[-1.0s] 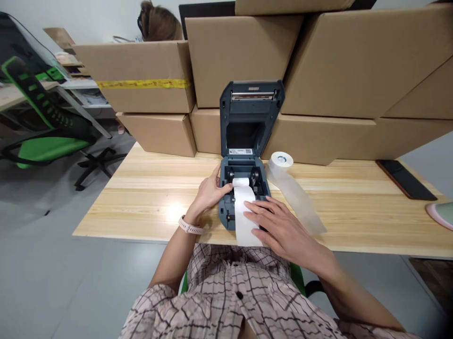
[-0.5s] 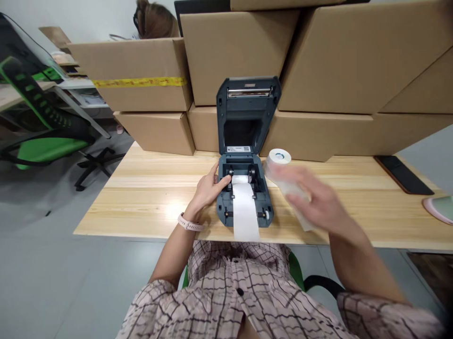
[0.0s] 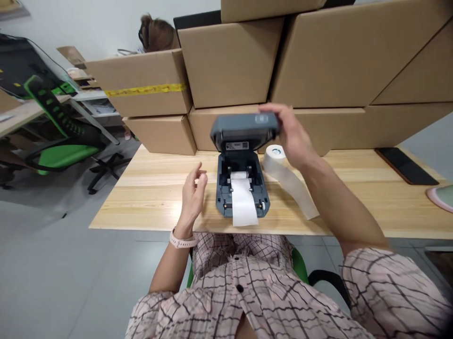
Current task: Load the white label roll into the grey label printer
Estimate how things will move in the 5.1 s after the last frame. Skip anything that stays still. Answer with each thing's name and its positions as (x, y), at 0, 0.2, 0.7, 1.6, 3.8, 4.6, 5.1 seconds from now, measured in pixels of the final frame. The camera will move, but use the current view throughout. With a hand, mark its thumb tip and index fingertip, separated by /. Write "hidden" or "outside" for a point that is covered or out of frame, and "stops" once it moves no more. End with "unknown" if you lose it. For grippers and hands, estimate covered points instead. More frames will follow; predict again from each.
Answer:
grey label printer: (243, 164) (242, 179) (242, 179) (240, 178) (241, 158) stops
nearly empty label roll with paper strip: (243, 199) (243, 199) (243, 199) (246, 225) (400, 174) (293, 190) (293, 190)
full white label roll: (275, 156) (275, 156) (275, 156) (275, 156) (275, 156) (275, 156) (287, 129)
left hand: (206, 174)/(202, 162) (219, 182)/(209, 160) (235, 192)/(217, 170) (243, 218)/(239, 243) (226, 179)/(222, 153) (228, 178)/(222, 154) (225, 181)/(222, 154)
right hand: (279, 109)/(254, 113) (264, 200)/(246, 184) (259, 203)/(245, 193) (246, 196)/(240, 190) (357, 157)/(358, 152) (289, 162)/(281, 142) (272, 129)/(264, 127)

